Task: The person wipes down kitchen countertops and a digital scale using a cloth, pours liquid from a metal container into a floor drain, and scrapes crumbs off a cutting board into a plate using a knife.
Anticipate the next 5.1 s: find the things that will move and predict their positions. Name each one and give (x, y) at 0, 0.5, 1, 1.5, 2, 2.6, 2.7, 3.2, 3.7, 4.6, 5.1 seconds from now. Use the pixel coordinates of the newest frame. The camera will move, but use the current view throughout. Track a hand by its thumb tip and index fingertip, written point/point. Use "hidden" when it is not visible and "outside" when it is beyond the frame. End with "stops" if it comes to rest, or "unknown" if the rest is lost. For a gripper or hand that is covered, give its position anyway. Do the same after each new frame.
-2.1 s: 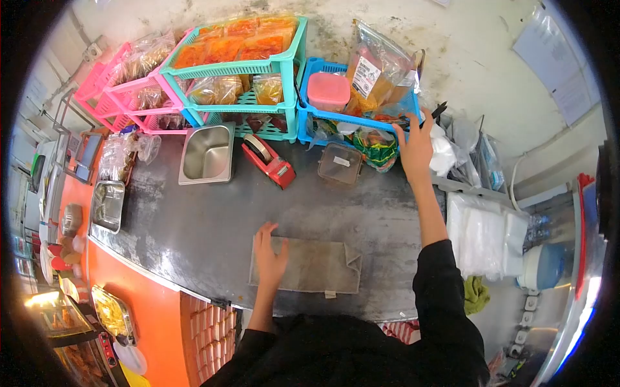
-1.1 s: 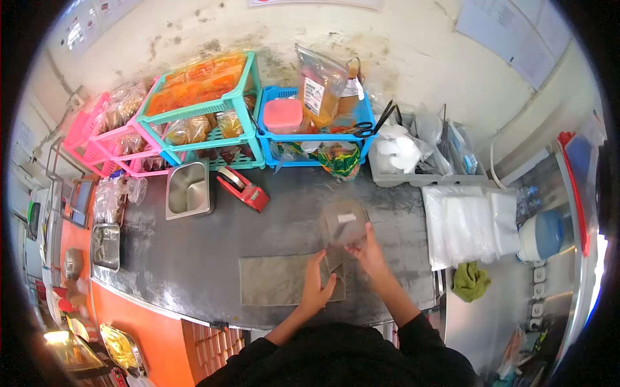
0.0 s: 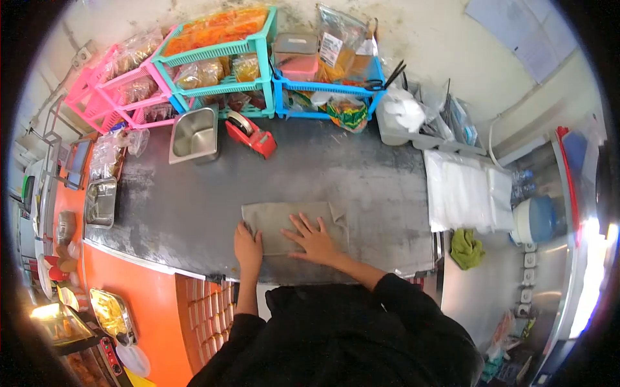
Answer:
gray cloth: (293, 227) (295, 229) (325, 227) (323, 224) (324, 225) (324, 227) (321, 226) (321, 229) (422, 190) (316, 136) (314, 126)
deep stainless steel pan: (195, 134) (195, 134) (195, 134) (195, 134) (195, 134) (195, 134) (195, 134) (195, 134) (196, 135) (162, 282) (164, 312)
left hand: (258, 233)/(244, 222) (255, 227)/(245, 220) (336, 237)/(327, 209) (318, 249)/(310, 228) (321, 259)/(316, 237) (317, 259)/(317, 240) (325, 264)/(326, 248) (203, 191)/(206, 185) (190, 149)/(196, 152) (174, 315)/(174, 310) (182, 349)/(179, 342)
right hand: (292, 253)/(285, 230) (340, 213)/(347, 199) (352, 211)/(359, 199) (339, 201)/(347, 194) (341, 203)/(347, 198) (354, 224)/(367, 207) (338, 226)/(345, 206) (310, 242)/(310, 220) (418, 191)/(428, 187) (325, 137)/(325, 129) (314, 132)/(311, 123)

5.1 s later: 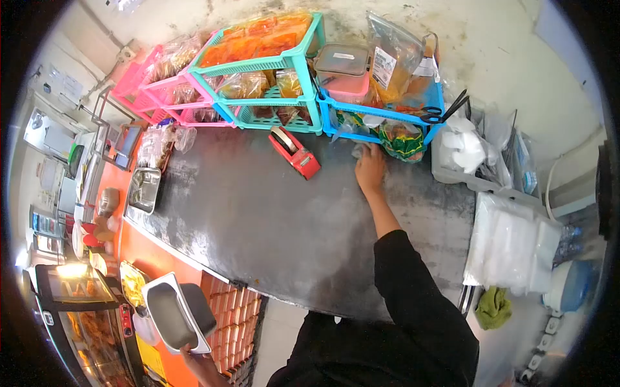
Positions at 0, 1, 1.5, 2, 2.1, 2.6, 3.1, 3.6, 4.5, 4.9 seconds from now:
gray cloth: (362, 151) (402, 200) (438, 220) (404, 290) (456, 275) (392, 264) (266, 246) (283, 247) (272, 247) (336, 147)
deep stainless steel pan: (177, 313) (213, 383) (217, 377) (221, 357) (223, 357) (211, 352) (183, 345) (180, 319) (185, 315) (188, 323)
red tape dispenser: (294, 153) (294, 153) (294, 153) (294, 153) (294, 153) (294, 153) (294, 153) (290, 144) (414, 186) (414, 186)
left hand: (185, 344)/(185, 337) outside outside (225, 381)/(224, 375) (226, 380)/(225, 374) (216, 376)/(215, 371) (194, 369)/(190, 361) (188, 346)/(190, 339) (192, 340)/(193, 335) (199, 348)/(199, 342)
right hand: (360, 159)/(359, 149) (399, 225)/(398, 212) (442, 244)/(441, 229) (412, 306)/(409, 295) (458, 289)/(465, 274) (399, 288)/(395, 275) (281, 265)/(267, 255) (290, 168)/(307, 152) (278, 268)/(268, 256) (330, 158)/(331, 148)

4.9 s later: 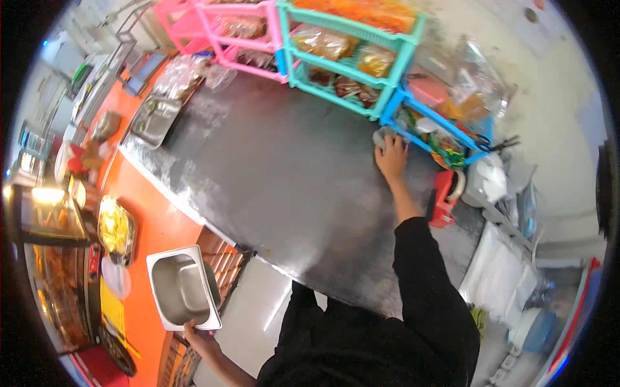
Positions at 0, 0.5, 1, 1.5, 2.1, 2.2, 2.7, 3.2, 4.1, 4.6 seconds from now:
gray cloth: (385, 138) (256, 331) (285, 233) (291, 326) (357, 146) (370, 135) (342, 122) (266, 111) (225, 132) (198, 229)
deep stainless steel pan: (183, 288) (181, 320) (196, 351) (199, 365) (155, 272) (144, 253) (139, 204) (136, 213) (133, 232) (144, 277)
left hand: (191, 320)/(190, 311) (196, 351)/(194, 345) (210, 377)/(208, 373) outside/(213, 386) (157, 301)/(157, 293) (144, 283)/(145, 277) (130, 229)/(132, 226) (129, 238)/(131, 235) (132, 262)/(132, 256) (149, 309)/(147, 299)
right hand: (384, 146)/(387, 137) (262, 324)/(254, 328) (293, 255)/(282, 242) (290, 327)/(279, 325) (356, 147)/(368, 143) (364, 130)/(375, 129) (338, 128)/(344, 113) (262, 114)/(261, 97) (224, 130)/(218, 123) (201, 220)/(192, 213)

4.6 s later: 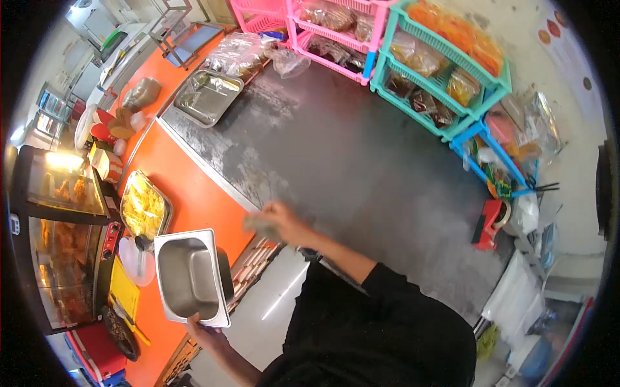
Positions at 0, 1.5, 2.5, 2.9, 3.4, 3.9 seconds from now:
gray cloth: (263, 227) (294, 241) (429, 275) (267, 316) outside outside
deep stainless steel pan: (192, 278) (202, 333) (340, 268) (202, 377) outside outside
left hand: (197, 316)/(191, 303) (216, 369)/(196, 357) (315, 304)/(298, 276) outside/(206, 385) outside outside
right hand: (276, 221)/(267, 212) (298, 243)/(286, 233) (442, 272)/(443, 265) (267, 315)/(262, 306) outside outside

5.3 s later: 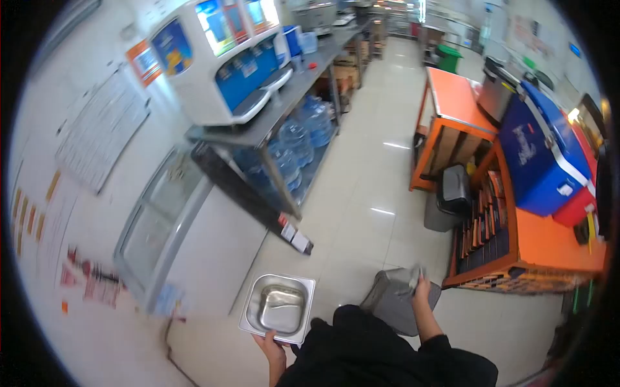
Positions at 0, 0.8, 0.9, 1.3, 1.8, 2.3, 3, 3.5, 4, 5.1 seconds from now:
gray cloth: (407, 279) (397, 133) (384, 108) (355, 67) (304, 41) (316, 56) (307, 54) (350, 52) (409, 58) (438, 62)
deep stainless steel pan: (277, 308) (333, 107) (336, 93) (329, 55) (319, 44) (326, 48) (332, 43) (339, 42) (371, 40) (440, 39)
left hand: (270, 330)/(252, 317) (324, 111)/(319, 111) (327, 97)/(322, 97) (324, 57)/(319, 59) (323, 40)/(316, 46) (335, 42)/(330, 48) (341, 37)/(337, 42) (344, 39)/(337, 42) (368, 39)/(364, 40) (436, 37)/(436, 38)
right hand: (421, 273)/(420, 268) (406, 127)/(399, 129) (393, 102)/(385, 105) (362, 64)/(355, 65) (308, 44)/(305, 42) (314, 55)/(311, 56) (310, 55)/(307, 55) (351, 52)/(351, 53) (410, 57)/(410, 57) (438, 61)/(438, 63)

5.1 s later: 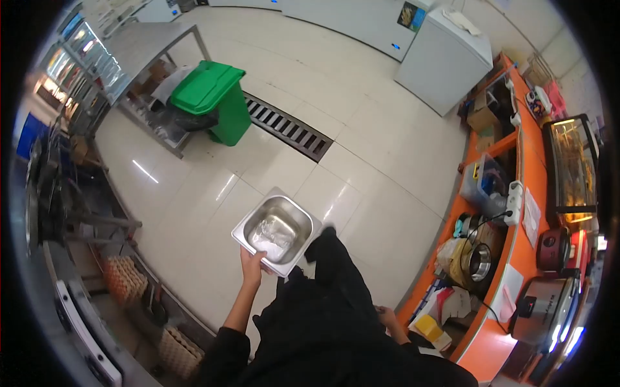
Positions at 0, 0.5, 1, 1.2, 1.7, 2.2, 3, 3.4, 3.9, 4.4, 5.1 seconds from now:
gray cloth: (379, 315) (365, 210) (323, 185) (320, 185) (316, 187) (313, 191) (307, 199) (277, 199) (238, 268) (255, 348) hidden
deep stainless steel pan: (276, 231) (291, 124) (296, 124) (296, 126) (297, 126) (300, 126) (297, 114) (296, 105) (335, 201) (390, 354) outside
left hand: (264, 251)/(254, 236) (281, 128)/(277, 126) (288, 123)/(288, 122) (290, 124)/(289, 123) (294, 124)/(294, 122) (299, 124)/(298, 118) (302, 119)/(306, 113) (296, 103)/(299, 97) (321, 170)/(327, 166) (389, 342)/(397, 338) outside
right hand: (375, 313)/(375, 310) (365, 211)/(366, 210) (326, 184)/(326, 186) (324, 183)/(325, 187) (319, 184)/(319, 190) (314, 189)/(315, 194) (307, 197)/(307, 202) (281, 199)/(283, 202) (245, 268)/(248, 273) (259, 353)/(258, 355) outside

